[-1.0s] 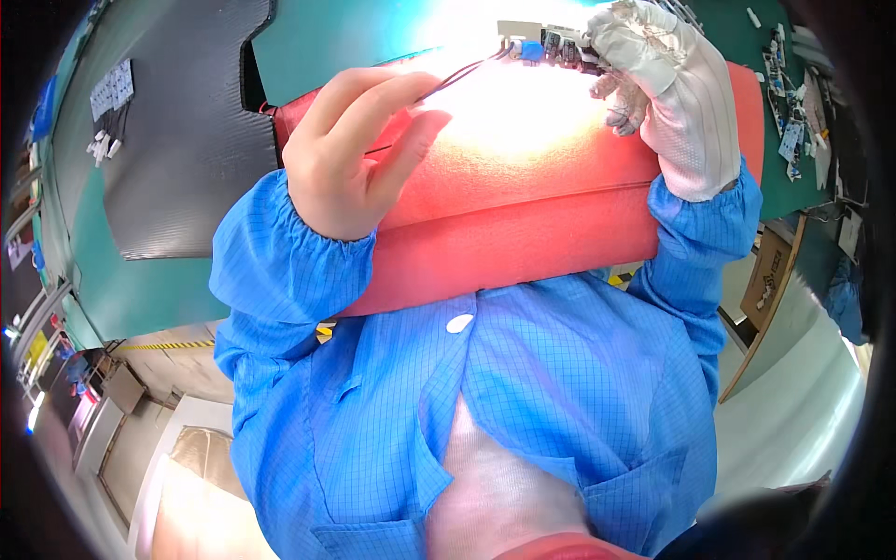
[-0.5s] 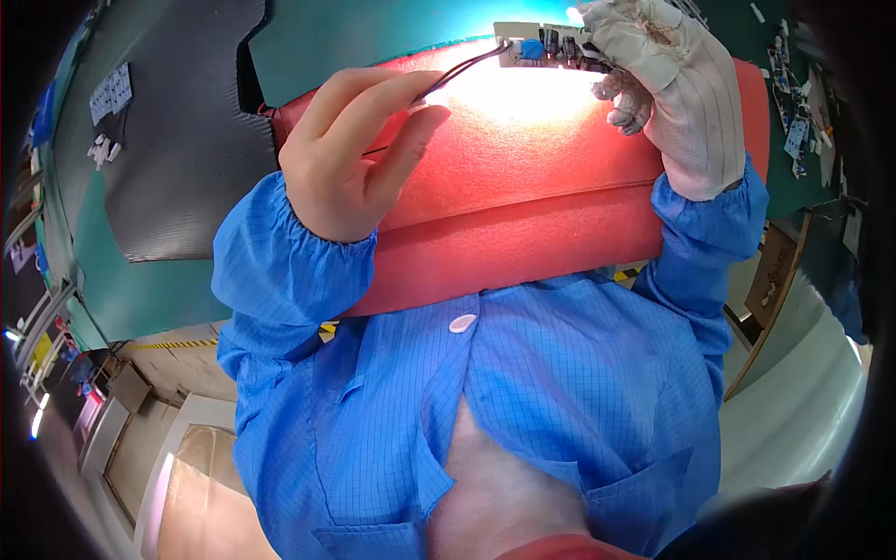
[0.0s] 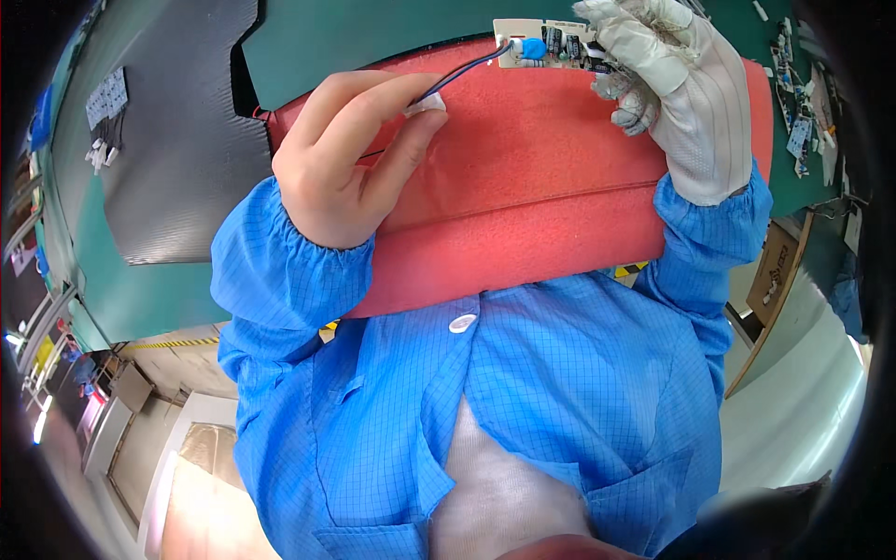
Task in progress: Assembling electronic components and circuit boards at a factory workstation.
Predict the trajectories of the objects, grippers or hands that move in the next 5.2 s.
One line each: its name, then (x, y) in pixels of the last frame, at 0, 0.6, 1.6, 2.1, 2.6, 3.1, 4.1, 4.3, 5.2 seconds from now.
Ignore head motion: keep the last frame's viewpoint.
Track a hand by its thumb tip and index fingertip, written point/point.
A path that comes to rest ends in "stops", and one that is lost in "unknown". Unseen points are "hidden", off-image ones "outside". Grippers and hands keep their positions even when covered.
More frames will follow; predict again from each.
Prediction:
LED circuit board with wire lead: (552, 45) (554, 48) (554, 46) (541, 28) (250, 22) (132, 76) stops
LED circuit board with wire lead: hidden hidden hidden hidden hidden hidden outside outside (588, 53)
bunch of LED circuit boards with wire leads: hidden hidden hidden outside outside outside (619, 42) (587, 38) (630, 138)
left hand: (427, 113)/(429, 78) (426, 113)/(420, 86) (426, 111)/(421, 83) (418, 124)/(421, 83) (189, 99)/(217, 77) (122, 113)/(116, 105) (439, 67)/(469, 54) (423, 63)/(446, 49) (412, 112)/(408, 92)
right hand: (612, 23)/(600, 31) (609, 20)/(610, 27) (614, 31)/(616, 25) (589, 46)/(594, 2) (570, 114)/(567, 22) (581, 44)/(613, 7) outside outside (617, 109)/(592, 33)

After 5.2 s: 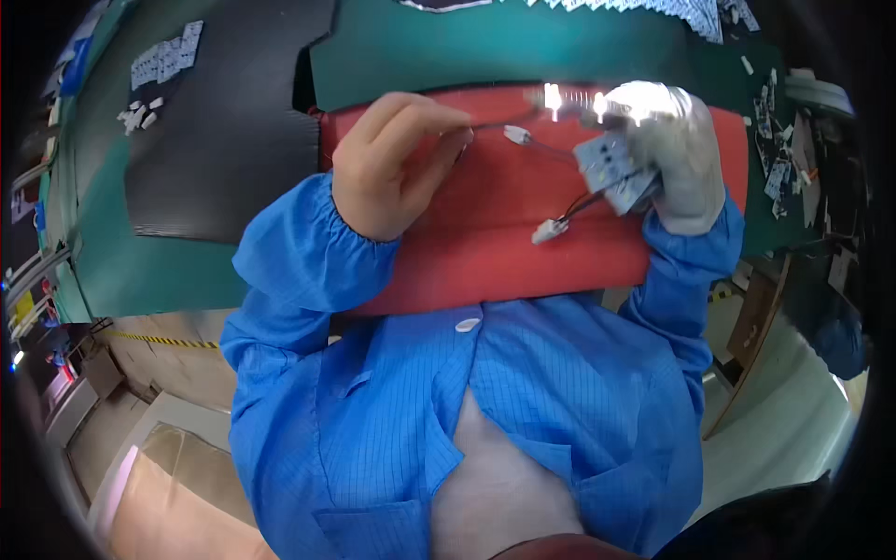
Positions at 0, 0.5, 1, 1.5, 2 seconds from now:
LED circuit board with wire lead: (588, 105) (561, 90) (561, 76) (392, 1) (188, 55)
bunch of LED circuit boards with wire leads: (616, 171) (632, 156) (627, 145) (647, 130) (632, 137)
left hand: (448, 139)/(450, 121) (452, 142)/(460, 123) (455, 132)/(453, 109) (320, 30)/(342, 25) (188, 76)/(178, 66)
right hand: (607, 148)/(593, 89) (603, 107)/(596, 88) (613, 91)/(600, 68) (681, 68)/(608, 73) (650, 78)/(586, 64)

